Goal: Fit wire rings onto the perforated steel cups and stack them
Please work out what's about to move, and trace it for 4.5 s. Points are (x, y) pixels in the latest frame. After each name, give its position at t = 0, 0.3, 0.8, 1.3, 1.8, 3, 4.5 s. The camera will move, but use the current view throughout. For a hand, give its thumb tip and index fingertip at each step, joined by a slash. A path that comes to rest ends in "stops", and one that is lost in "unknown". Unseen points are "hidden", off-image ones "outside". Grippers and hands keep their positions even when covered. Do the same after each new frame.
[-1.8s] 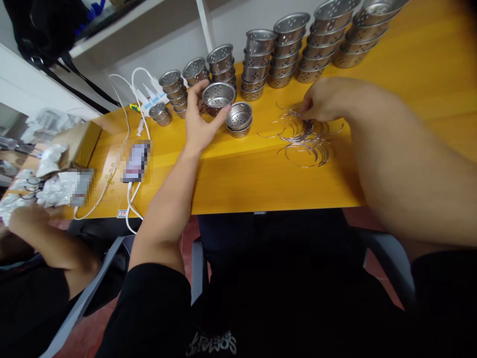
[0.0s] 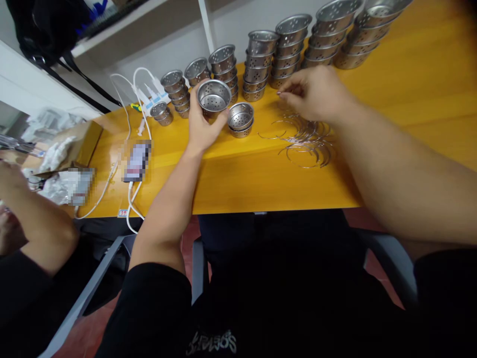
perforated steel cup: (213, 98) (216, 103) (217, 102) (239, 108) (247, 111) (242, 111) (238, 108)
thin wire ring: (280, 95) (283, 98) (280, 101) (259, 96) (256, 98) (252, 107) hidden
left hand: (227, 112)/(208, 78) (229, 116)/(211, 83) (234, 116)/(212, 85) (255, 131)/(236, 89) (260, 135)/(245, 88) (252, 133)/(245, 90) (246, 128)/(236, 86)
right hand: (282, 97)/(277, 96) (283, 97)/(276, 100) (276, 83)/(273, 85) (258, 95)/(253, 93) (251, 98)/(256, 99) (250, 123)/(257, 110) (244, 127)/(232, 118)

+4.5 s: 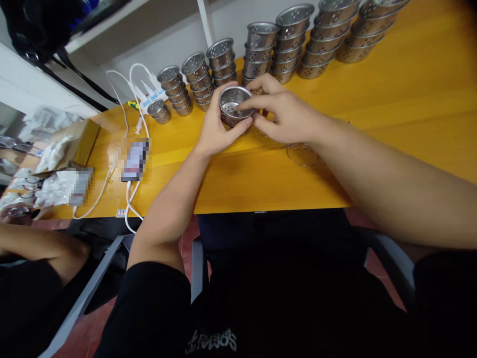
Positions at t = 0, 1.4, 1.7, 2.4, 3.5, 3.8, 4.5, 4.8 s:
left hand: (245, 126)/(235, 82) (242, 127)/(230, 86) (243, 128)/(233, 87) (243, 130)/(233, 89) (242, 131)/(239, 103) (242, 132)/(238, 104) (230, 133)/(226, 101) (241, 132)/(238, 103)
right hand: (242, 125)/(231, 116) (245, 120)/(242, 102) (243, 127)/(239, 105) (243, 128)/(238, 104) (245, 120)/(239, 105) (245, 120)/(238, 101) (244, 123)/(238, 94) (245, 119)/(237, 98)

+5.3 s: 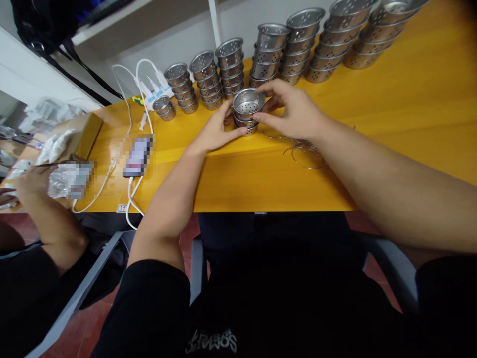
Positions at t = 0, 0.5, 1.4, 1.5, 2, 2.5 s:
right hand: (252, 121)/(248, 93) (251, 125)/(250, 94) (251, 118)/(251, 102) (251, 117)/(251, 102) (251, 118)/(252, 100) (251, 121)/(252, 95)

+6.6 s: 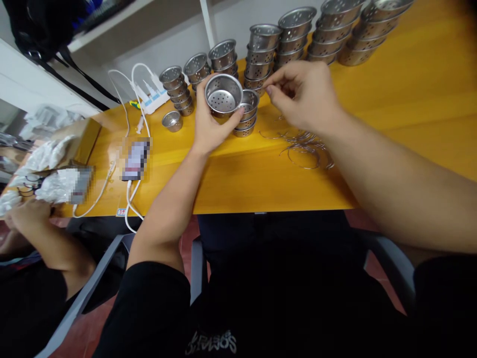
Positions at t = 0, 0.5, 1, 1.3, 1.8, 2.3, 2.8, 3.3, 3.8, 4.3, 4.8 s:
perforated steel cup: (223, 95) (220, 99) (219, 93) (217, 99) (232, 100) (246, 105) (247, 107) (246, 108) (207, 92) (246, 89) (247, 86)
perforated steel cup: hidden hidden hidden hidden hidden hidden hidden hidden (210, 105) (222, 107) (229, 106)
thin wire ring: (262, 89) (263, 89) (268, 84) (265, 86) (260, 82) (256, 90) (255, 94) (261, 88) (263, 95) (255, 103) (264, 88)
left hand: (238, 115)/(217, 76) (240, 113)/(215, 81) (234, 111)/(211, 72) (237, 111)/(212, 81) (246, 118)/(228, 78) (263, 131)/(244, 84) (260, 133)/(245, 86) (261, 135)/(249, 92) (218, 103)/(206, 80) (227, 115)/(229, 97) (237, 122)/(226, 89)
right hand: (267, 92)/(259, 92) (259, 93)/(263, 92) (267, 86)/(271, 89) (265, 90)/(266, 89) (254, 88)/(263, 89) (246, 91)/(257, 93) (246, 98)/(251, 98) (259, 113)/(265, 100) (270, 92)/(259, 96) (249, 106)/(249, 109) (264, 85)/(263, 88)

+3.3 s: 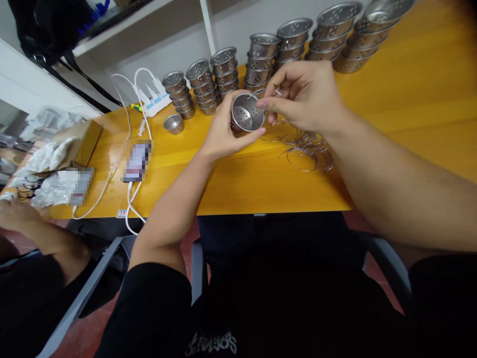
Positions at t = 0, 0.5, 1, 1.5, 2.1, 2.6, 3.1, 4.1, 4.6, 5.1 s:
perforated steel cup: (247, 112) (209, 96) (247, 94) stops
perforated steel cup: hidden (211, 109) (224, 111) (230, 109) (242, 115) (245, 115) (248, 116) (242, 117) (243, 117) (239, 111)
thin wire ring: (262, 93) (264, 99) (256, 107) (265, 93) (254, 101) (255, 101) (254, 104) (253, 114) (254, 113) hidden
left hand: (261, 138)/(250, 96) (220, 107)/(208, 85) (228, 119)/(230, 101) (238, 126)/(227, 94) (249, 132)/(240, 99) (255, 137)/(243, 94) (259, 139)/(249, 98) (253, 135)/(248, 102) (253, 135)/(248, 103) (248, 129)/(239, 89)
right hand: (260, 117)/(265, 104) (271, 97)/(260, 100) (250, 110)/(250, 113) (265, 90)/(263, 93) (244, 109)/(250, 110) (245, 106)/(251, 105) (248, 112)/(249, 108) (246, 129)/(256, 118) (245, 128)/(255, 116) (249, 117)/(249, 113)

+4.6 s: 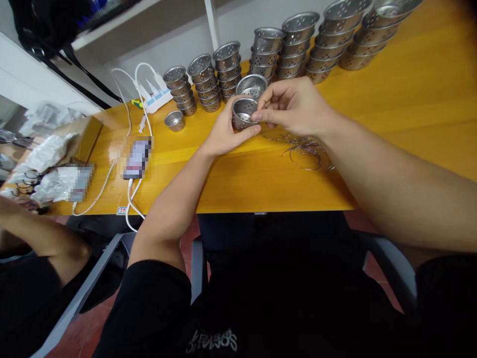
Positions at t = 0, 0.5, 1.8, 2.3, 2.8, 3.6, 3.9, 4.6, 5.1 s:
perforated steel cup: (245, 113) (241, 107) (251, 82) (248, 91) (252, 88) (253, 91) (253, 89) stops
perforated steel cup: (175, 120) (175, 120) (175, 120) (175, 120) (175, 120) (175, 120) (175, 120) (173, 118) (201, 97)
left hand: (254, 133)/(250, 99) (249, 126)/(241, 85) (250, 119)/(233, 82) (251, 116)/(241, 89) (252, 123)/(242, 87) (256, 122)/(246, 87) (247, 118)/(236, 86) (191, 113)/(173, 117) (221, 96)/(197, 81)
right hand: (248, 124)/(257, 113) (252, 114)/(252, 109) (254, 97)/(254, 87) (244, 118)/(246, 90) (246, 110)/(246, 97) (247, 103)/(247, 81) (248, 108)/(255, 71) unknown

